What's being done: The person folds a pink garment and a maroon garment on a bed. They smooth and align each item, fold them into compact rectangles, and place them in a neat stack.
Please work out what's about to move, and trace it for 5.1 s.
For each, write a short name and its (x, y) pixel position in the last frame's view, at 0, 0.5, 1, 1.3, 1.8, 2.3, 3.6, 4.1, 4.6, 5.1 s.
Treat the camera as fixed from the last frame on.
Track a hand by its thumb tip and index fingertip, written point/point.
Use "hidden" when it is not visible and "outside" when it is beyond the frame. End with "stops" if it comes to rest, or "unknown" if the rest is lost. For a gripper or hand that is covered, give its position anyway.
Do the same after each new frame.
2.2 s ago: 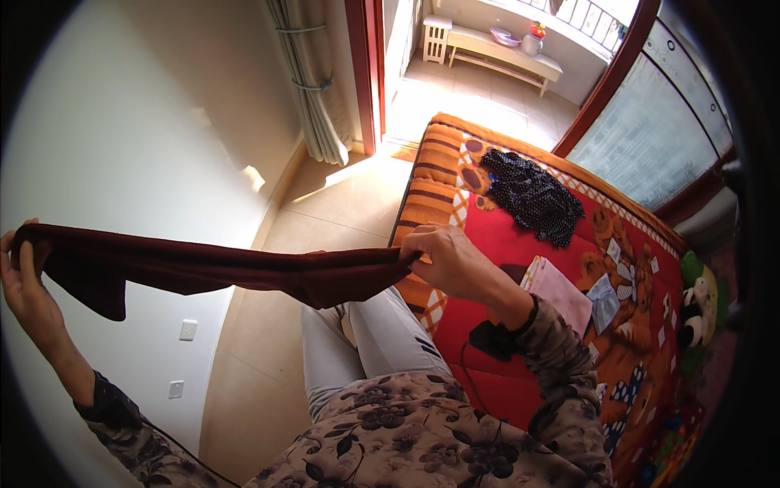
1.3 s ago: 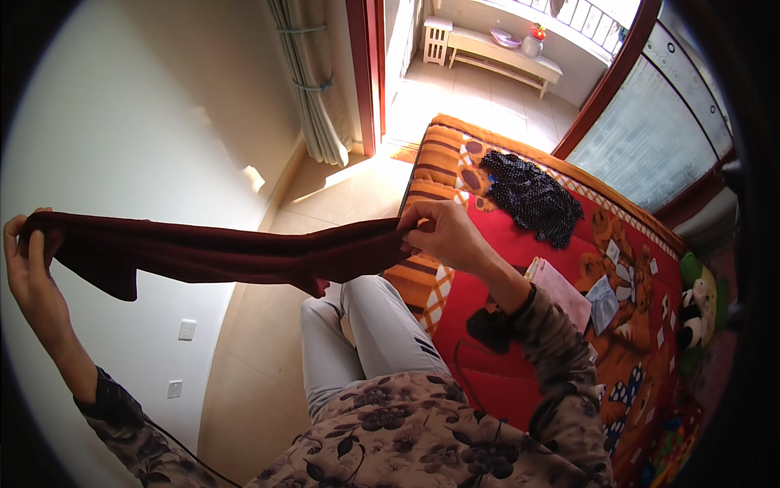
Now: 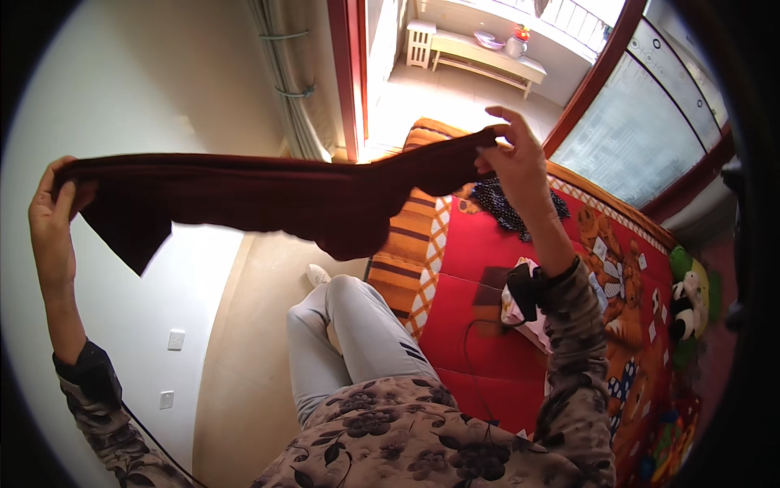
maroon garment: (280, 195) (385, 180) (487, 156) (453, 238) (457, 241) (457, 241) (453, 239) stops
folded clothes stack with pink top garment: (526, 311) (526, 311) (526, 311) (526, 311) (526, 311) (535, 315) (570, 321) stops
left hand: (69, 181)/(78, 156) (260, 62)/(270, 58) (369, 172)/(380, 162) (350, 267)/(356, 263) (342, 278)/(349, 267) (345, 283)/(347, 277) (371, 282)/(370, 262) (372, 281)/(370, 261) (371, 281)/(369, 262) (387, 279)/(384, 255)
right hand: (480, 149)/(477, 128) (560, 146)/(558, 137) (596, 242)/(598, 230) (491, 309)/(489, 301) (555, 333)/(561, 333) (560, 325)/(554, 332) (510, 304)/(514, 309) (503, 304)/(503, 293) (525, 304)/(525, 301) (503, 282)/(513, 274)

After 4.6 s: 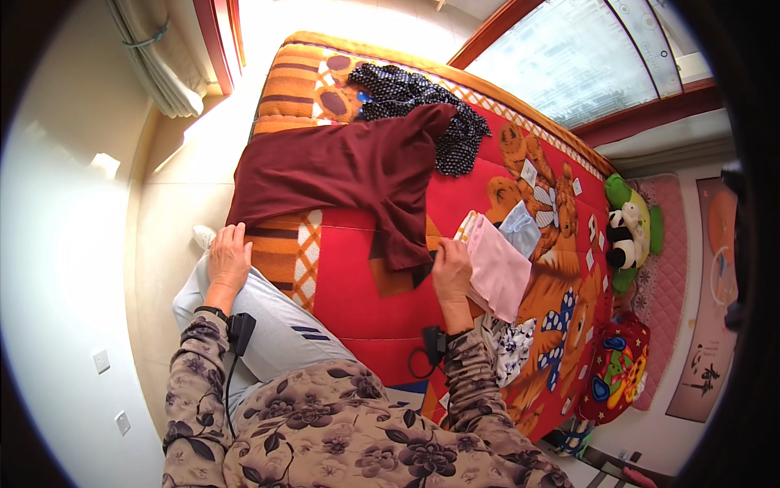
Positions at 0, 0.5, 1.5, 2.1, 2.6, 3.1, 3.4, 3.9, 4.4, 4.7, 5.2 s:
maroon garment: (344, 170) (343, 168) (347, 186) (346, 186) (352, 193) (350, 188) (350, 194) (350, 188) (351, 187) (353, 181) (347, 172)
left hand: (249, 245)/(241, 224) (264, 243)/(253, 215) (331, 230)/(329, 191) (327, 230)/(326, 193) unknown
right hand: (440, 247)/(441, 243) (411, 222)/(422, 211) (426, 140)/(431, 143) (421, 135)/(427, 139) (464, 127)/(457, 124) (434, 146)/(437, 161) (437, 151)/(437, 153) (421, 168)/(417, 172) (430, 176)/(428, 186) (424, 185)/(429, 190) (429, 226)/(430, 236)

